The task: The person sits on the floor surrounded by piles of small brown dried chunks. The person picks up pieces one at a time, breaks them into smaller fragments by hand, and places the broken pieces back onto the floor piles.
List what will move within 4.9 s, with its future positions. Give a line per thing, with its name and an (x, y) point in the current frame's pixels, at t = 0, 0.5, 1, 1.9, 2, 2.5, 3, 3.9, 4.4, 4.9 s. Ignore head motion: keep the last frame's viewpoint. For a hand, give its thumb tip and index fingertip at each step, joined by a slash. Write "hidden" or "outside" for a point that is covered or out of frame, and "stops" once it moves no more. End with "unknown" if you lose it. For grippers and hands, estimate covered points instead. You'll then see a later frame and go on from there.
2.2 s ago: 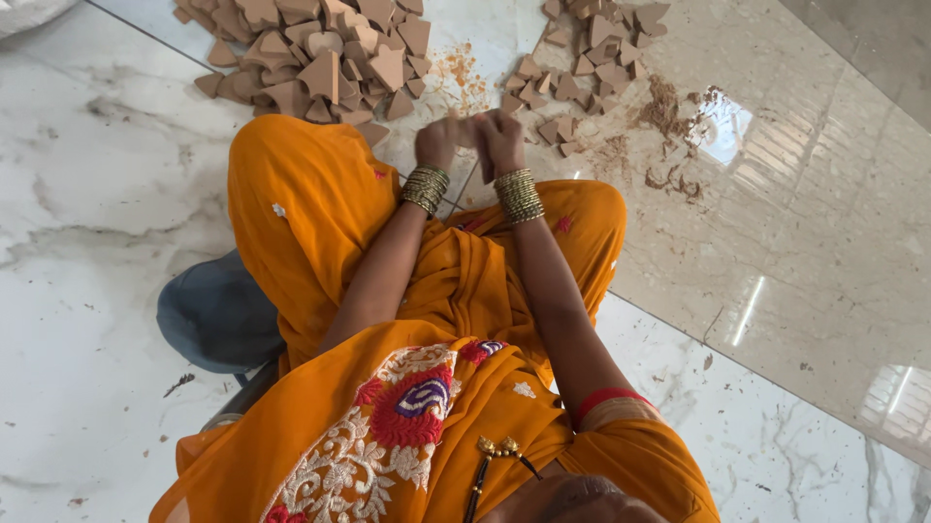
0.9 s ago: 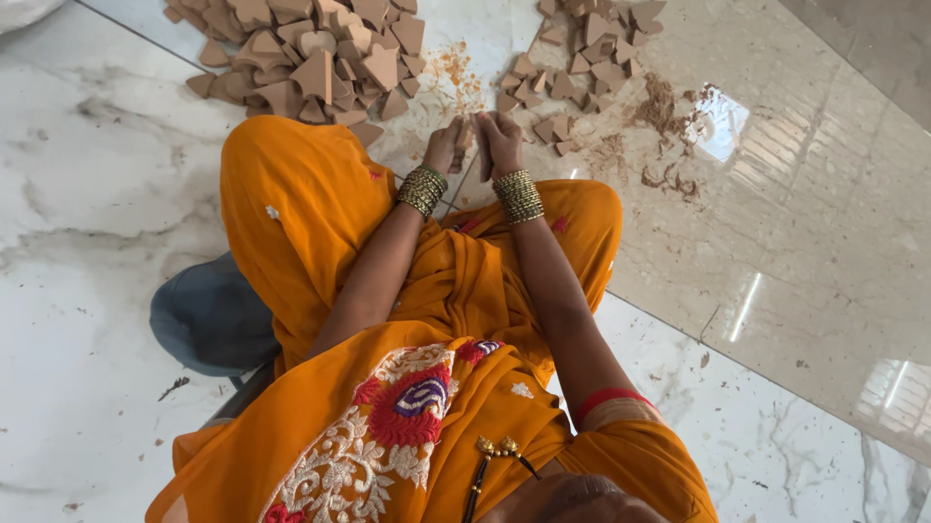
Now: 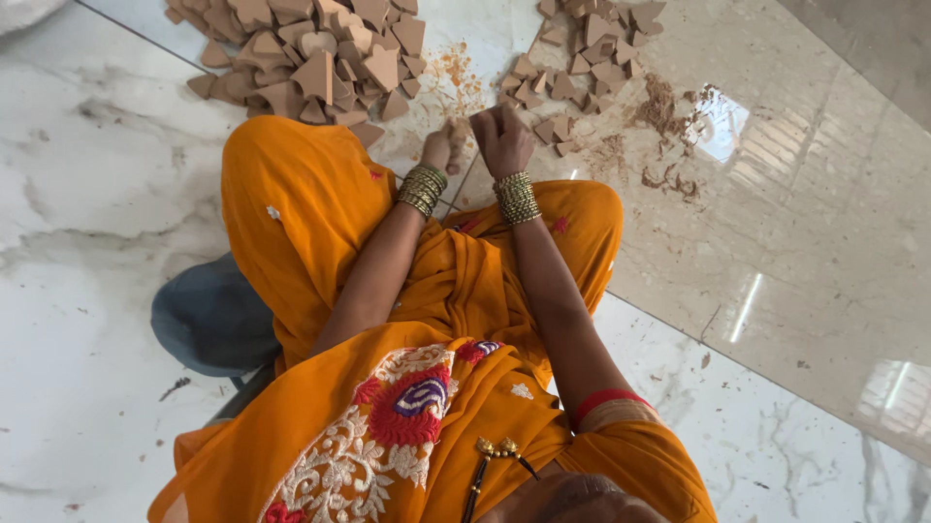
brown sandpaper piece: (482, 142) (477, 149) (480, 150) (482, 153) (482, 152) (483, 150) (482, 149) (464, 159) (458, 160) (468, 156)
small brown clay chunk: (458, 132) (465, 139) (467, 140) (471, 137) (469, 136) (469, 135) (465, 140) (450, 138) (439, 134) (448, 133)
left hand: (465, 99)/(473, 139) (473, 102)/(463, 144) (470, 104)/(474, 145) (478, 101)/(480, 140) (475, 97)/(488, 121) (478, 100)/(483, 99) (477, 103)/(483, 106) (455, 106)/(472, 102) (434, 92)/(445, 81) (439, 85)/(450, 77)
right hand: (474, 97)/(485, 101) (482, 88)/(471, 103) (485, 89)/(477, 108) (486, 89)/(485, 111) (484, 89)/(481, 109) (482, 85)/(468, 104) (474, 87)/(463, 113) (459, 105)/(465, 121) (445, 111)/(453, 123) (461, 102)/(464, 120)

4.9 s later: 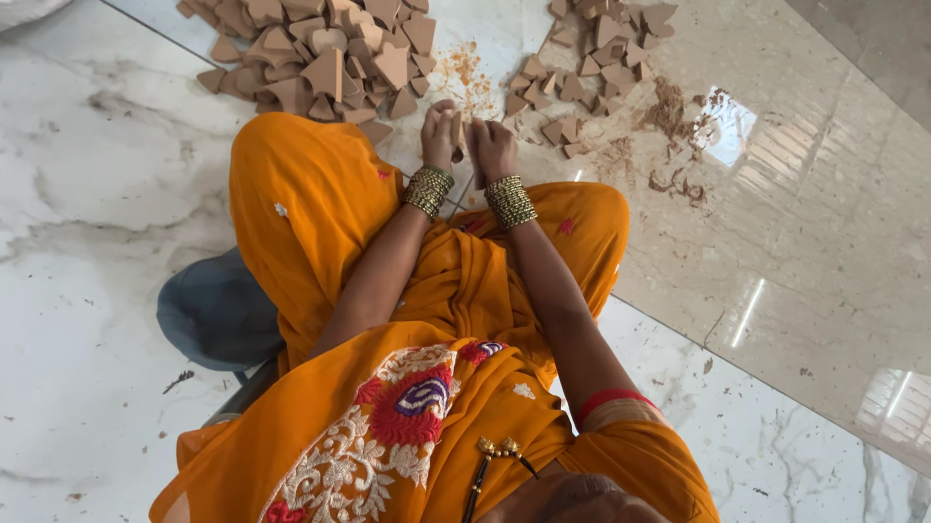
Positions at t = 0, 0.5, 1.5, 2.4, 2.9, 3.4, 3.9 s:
brown sandpaper piece: (474, 155) (483, 154) (493, 145) (486, 145) (478, 152) (467, 160) (473, 159)
small brown clay chunk: (455, 132) (469, 135) (477, 135) (464, 133) (463, 127) (453, 136) (455, 135)
left hand: (447, 83)/(459, 76) (461, 84)/(472, 79) (479, 96)/(486, 96) (465, 96)/(476, 88) (467, 99)/(479, 91) (449, 82)/(473, 82) (442, 83)/(459, 70)
right hand: (469, 101)/(471, 119) (481, 102)/(485, 114) (504, 89)/(507, 102) (492, 89)/(502, 111) (477, 95)/(478, 115) (452, 111)/(452, 123) (463, 108)/(469, 120)

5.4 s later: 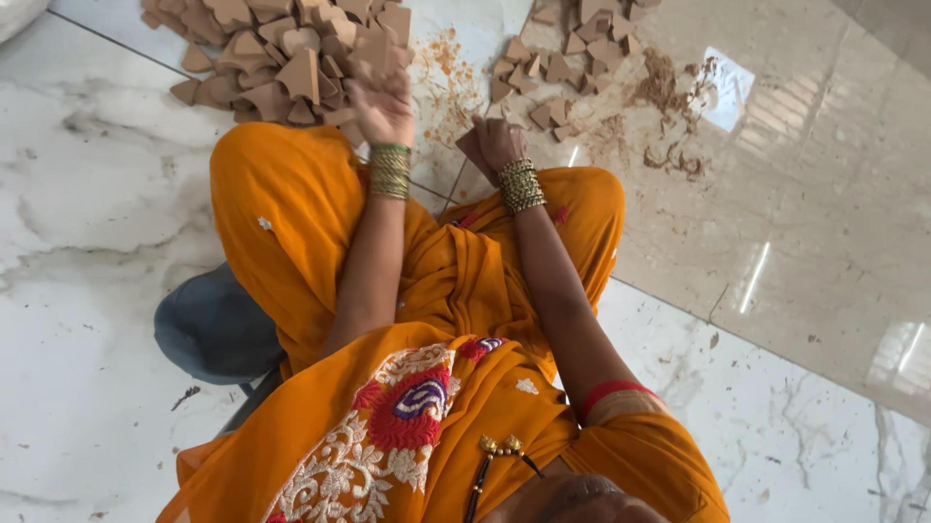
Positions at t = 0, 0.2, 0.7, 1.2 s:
brown sandpaper piece: (476, 150) (478, 149) (492, 126) (488, 132)
small brown clay chunk: (372, 54) (350, 47) stops
left hand: (326, 51)/(348, 14) (342, 70)/(363, 45) (366, 71)/(376, 58) (449, 84)/(450, 89)
right hand: (465, 102)/(475, 120) (474, 101)/(481, 112) (493, 94)/(497, 54) (473, 83)/(496, 71)

